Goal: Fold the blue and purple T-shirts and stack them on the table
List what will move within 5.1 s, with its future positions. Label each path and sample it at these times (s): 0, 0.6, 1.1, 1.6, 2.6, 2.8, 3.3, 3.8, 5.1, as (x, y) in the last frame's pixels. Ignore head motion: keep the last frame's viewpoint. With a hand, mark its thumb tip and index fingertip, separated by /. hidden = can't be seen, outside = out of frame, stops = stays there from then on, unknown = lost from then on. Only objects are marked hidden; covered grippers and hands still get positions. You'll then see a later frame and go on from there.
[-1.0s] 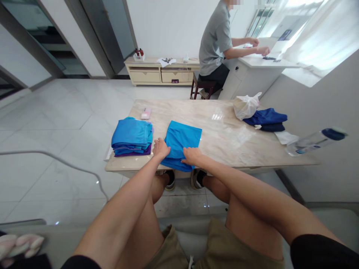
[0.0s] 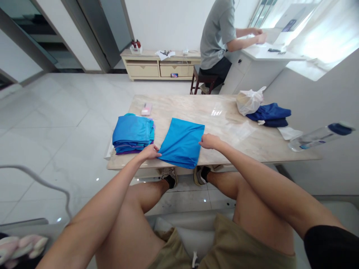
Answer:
blue T-shirt with white logos: (182, 143) (182, 142) (180, 148) (181, 150) (184, 145) (184, 149) (184, 148) (134, 125) (137, 128)
left hand: (161, 156)/(159, 152) (163, 150)/(160, 150) (164, 162)/(159, 157) (178, 145)/(171, 146) (170, 135)/(162, 135) (173, 145)/(165, 146) (175, 147)/(170, 146) (131, 137)/(119, 133) (136, 133)/(136, 134)

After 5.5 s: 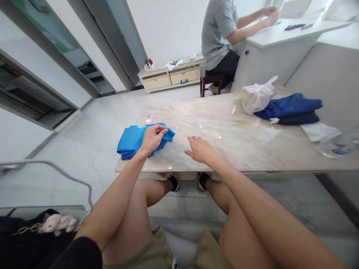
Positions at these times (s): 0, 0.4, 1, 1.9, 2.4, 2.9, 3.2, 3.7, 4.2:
blue T-shirt with white logos: (159, 137) (197, 142) (178, 146) (169, 153) (175, 151) (180, 147) (179, 147) (172, 145) (178, 153)
left hand: (166, 128)/(164, 129) (165, 120)/(164, 121) (158, 124)/(157, 128) (158, 128)/(159, 135) (168, 122)/(168, 130) unknown
right hand: (184, 151)/(185, 141) (211, 130)/(211, 130) (211, 114)/(210, 111) (169, 144)/(171, 131) (184, 141)/(182, 141) (194, 128)/(196, 129) (191, 130)/(195, 129) (202, 136)/(203, 135) (214, 136)/(214, 134)

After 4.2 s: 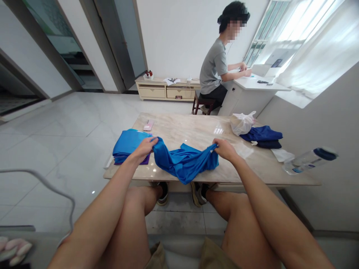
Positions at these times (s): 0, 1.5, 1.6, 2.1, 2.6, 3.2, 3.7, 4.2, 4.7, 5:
blue T-shirt with white logos: (185, 161) (200, 170) (198, 170) (187, 165) (184, 163) (178, 166) (180, 163) (190, 162) (185, 162) (180, 158)
left hand: (158, 134)/(156, 138) (183, 166)/(183, 160) (180, 166)/(181, 159) (187, 149)/(188, 145) (167, 132)/(172, 133) (161, 132)/(167, 134) (170, 135)/(172, 137) (177, 149)/(170, 151) (152, 131)/(153, 134) (148, 139)/(149, 139)
right hand: (216, 149)/(216, 147) (210, 158)/(214, 157) (207, 156)/(208, 155) (193, 146)/(197, 145) (188, 147)/(193, 143) (188, 157)/(195, 169) (209, 147)/(206, 145) (229, 132)/(230, 138) (209, 154)/(218, 157) (226, 135)/(225, 141)

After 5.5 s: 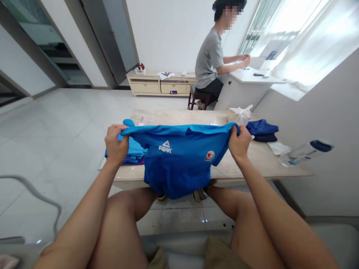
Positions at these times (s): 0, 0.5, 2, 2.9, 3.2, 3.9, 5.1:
blue T-shirt with white logos: (178, 157) (181, 162) (229, 221) (189, 157) (187, 155) (190, 146) (187, 128)
left hand: (126, 128)/(127, 128) (73, 124)/(84, 123) (52, 230)/(66, 204) (171, 164)/(167, 155) (171, 139)/(166, 133) (156, 174)/(156, 170) (169, 129)/(166, 124)
right hand: (235, 122)/(232, 128) (264, 112)/(258, 114) outside (205, 163)/(209, 155) (200, 138)/(203, 132) (224, 181)/(222, 179) (202, 130)/(205, 126)

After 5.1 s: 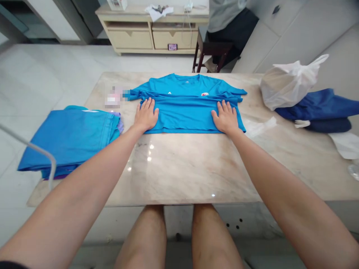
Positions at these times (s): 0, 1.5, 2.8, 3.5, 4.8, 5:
blue T-shirt with white logos: (188, 106) (186, 150) (181, 160) stops
left hand: (157, 109)/(153, 99) (153, 155)/(153, 140) (150, 166)/(153, 151) stops
right hand: (212, 111)/(217, 102) (217, 157)/(222, 142) (249, 138)/(250, 133) unknown

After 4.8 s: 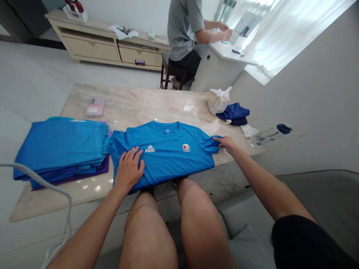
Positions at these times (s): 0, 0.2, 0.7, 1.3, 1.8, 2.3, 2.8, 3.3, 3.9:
blue T-shirt with white logos: (164, 155) (165, 154) (165, 154) (162, 155) (168, 156) (170, 154) (176, 153) (174, 152) (167, 153)
left hand: (142, 160)/(144, 150) (142, 160)/(144, 150) (143, 159)/(144, 150) (141, 159)/(143, 149) (135, 157)/(134, 146) (130, 154)/(124, 146) (153, 158)/(148, 151) (156, 153)/(156, 153) (146, 135)/(137, 135)

